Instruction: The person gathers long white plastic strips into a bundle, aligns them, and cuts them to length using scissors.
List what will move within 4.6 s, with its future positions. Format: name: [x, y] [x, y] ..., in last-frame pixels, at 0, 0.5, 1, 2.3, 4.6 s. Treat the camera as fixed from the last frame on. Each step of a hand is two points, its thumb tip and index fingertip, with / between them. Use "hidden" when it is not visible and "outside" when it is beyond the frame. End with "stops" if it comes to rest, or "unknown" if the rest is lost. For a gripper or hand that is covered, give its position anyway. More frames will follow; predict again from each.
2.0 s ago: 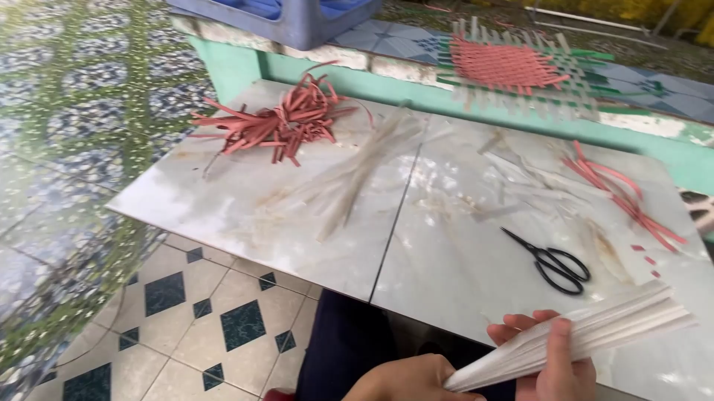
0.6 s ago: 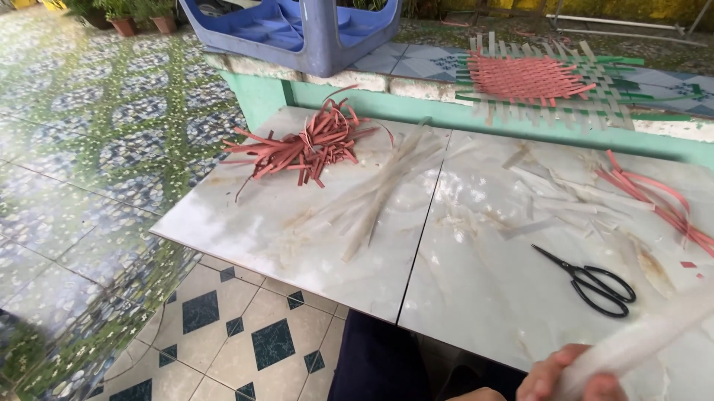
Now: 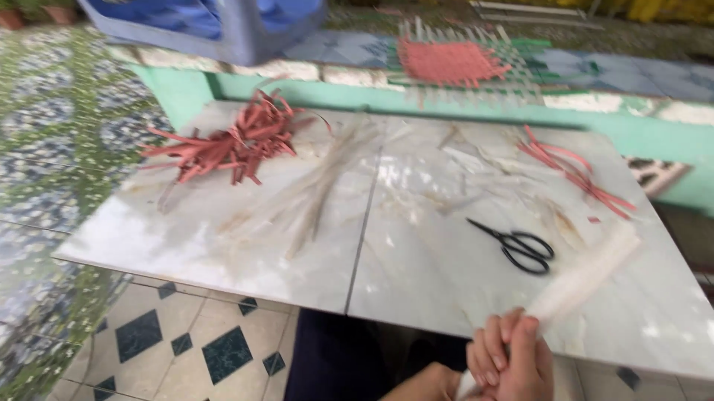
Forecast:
bundle of white plastic strips: [533, 317] [533, 305] [517, 311] [483, 341] [562, 333]
right hand: [531, 319]/[503, 341] [527, 303]/[499, 333] [510, 306]/[487, 339] [472, 312]/[469, 334] [529, 309]/[534, 364]

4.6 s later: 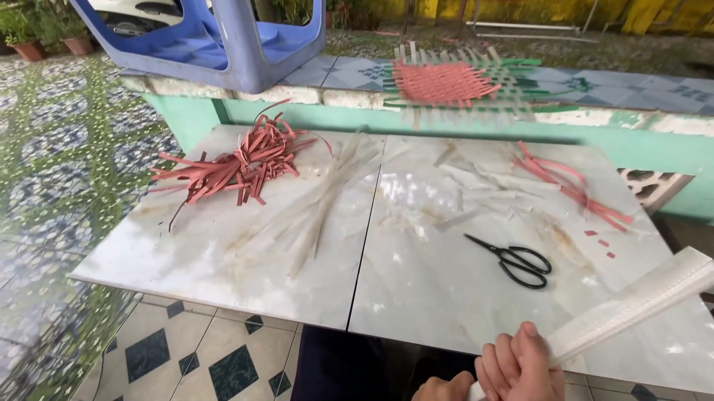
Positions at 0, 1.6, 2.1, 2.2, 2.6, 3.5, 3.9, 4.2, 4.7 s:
bundle of white plastic strips: [558, 345] [442, 222] [457, 260] [457, 259] [459, 257] [462, 251] [473, 262] [493, 280] [519, 278]
single long white plastic strip: hidden hidden hidden hidden [323, 176] [463, 213] [469, 231] [502, 235] [542, 236]
left hand: [471, 393]/outside [408, 314]/[394, 314] [321, 198]/[321, 198] [304, 205]/[298, 201] [304, 196]/[307, 195] [442, 252]/[441, 257] [449, 284]/[451, 279] [463, 309]/[466, 282] [454, 362]/[426, 313]
right hand: [522, 322]/[528, 376] [423, 195]/[420, 220] [442, 262]/[461, 287] unknown

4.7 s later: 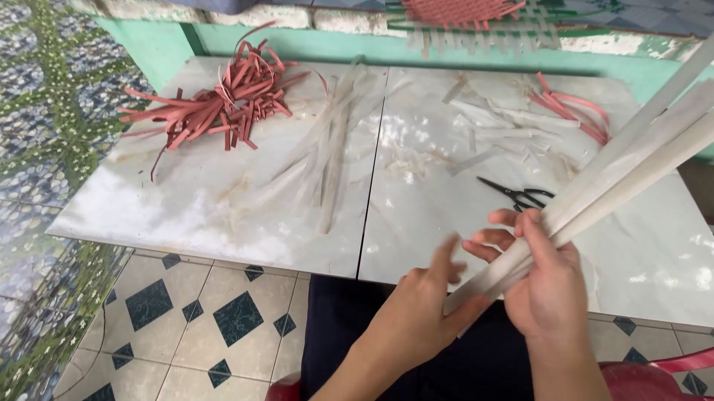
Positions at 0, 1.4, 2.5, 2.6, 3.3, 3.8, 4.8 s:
bundle of white plastic strips: [563, 217] [533, 231] [613, 230] [615, 229] [543, 224] [534, 217] [474, 221]
left hand: [486, 304]/[454, 256] [509, 349]/[486, 383] [515, 364]/[521, 342] [515, 363]/[520, 342] [519, 396]/[507, 312] [517, 392]/[504, 307] [471, 270]/[457, 215]
right hand: [529, 212]/[517, 237] [524, 218]/[504, 249] [644, 182]/[608, 206] [644, 182]/[608, 207] [530, 197]/[527, 243] [513, 196]/[514, 249] [468, 252]/[477, 268]

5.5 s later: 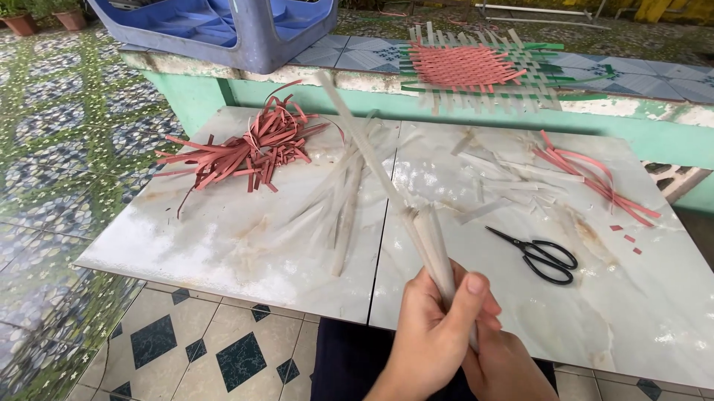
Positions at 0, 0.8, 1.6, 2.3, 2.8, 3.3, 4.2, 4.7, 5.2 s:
bundle of white plastic strips: [446, 284] [446, 260] [513, 357] [508, 316] [495, 352] [467, 392] [431, 360] [434, 368] [436, 369]
left hand: [472, 269]/[487, 314] [501, 253]/[458, 293] outside [537, 337]/[509, 347] [507, 370]/[472, 380] outside [479, 363]/[444, 355] [475, 364]/[438, 359] [487, 389]/[449, 375]
right hand: [457, 335]/[463, 309] [509, 316]/[476, 240] [497, 281]/[528, 353] [529, 185]/[545, 241] [570, 259]/[540, 299] [515, 312]/[506, 337] [510, 330]/[504, 320] [516, 351]/[511, 335] [516, 360]/[509, 346]

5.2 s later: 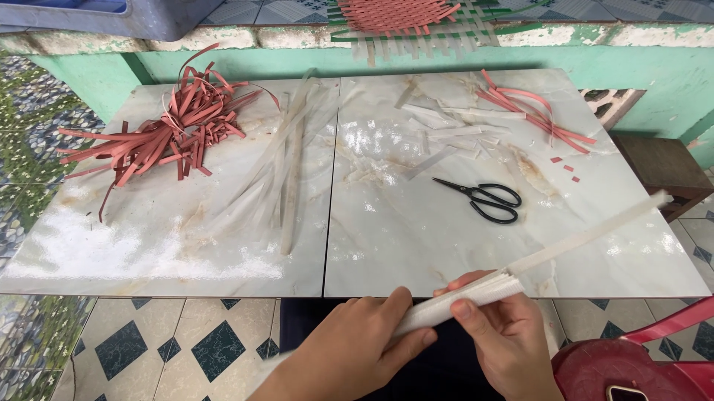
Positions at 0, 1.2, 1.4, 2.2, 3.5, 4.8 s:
bundle of white plastic strips: [385, 329] [389, 339] [367, 322] [380, 332] [343, 288] [344, 219]
black scissors: [477, 196] [477, 196] [477, 196] [477, 196] [477, 196] [473, 299]
left hand: [434, 339]/[398, 332] [455, 338]/[417, 330] [441, 324]/[397, 320] [436, 338]/[396, 351] [392, 273]/[368, 276] [388, 217]/[363, 218]
right hand: [461, 305]/[454, 292] [485, 301]/[457, 293] [469, 281]/[442, 279] [452, 311]/[440, 287] [404, 240]/[400, 251] [462, 328]/[465, 328]

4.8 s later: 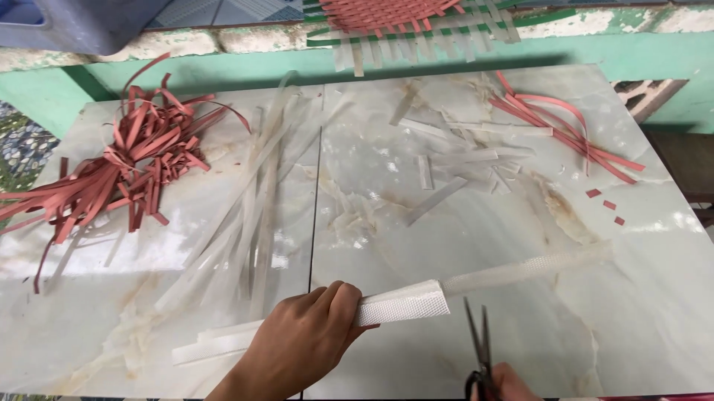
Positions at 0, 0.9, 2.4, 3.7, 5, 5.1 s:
bundle of white plastic strips: [315, 323] [306, 319] [302, 249] [322, 313] [306, 285] [306, 284]
black scissors: [484, 370] [462, 338] [473, 262] [491, 353] [478, 325] [476, 322]
left hand: [373, 317]/[341, 316] [382, 317]/[345, 314] [377, 241]/[346, 239] [388, 303]/[362, 306] [400, 296]/[370, 288] [399, 293]/[369, 286]
right hand: outside/[474, 400] [488, 367]/[458, 371] [464, 258]/[466, 296] [477, 394]/[494, 375] [469, 318]/[472, 376] [468, 315]/[475, 369]

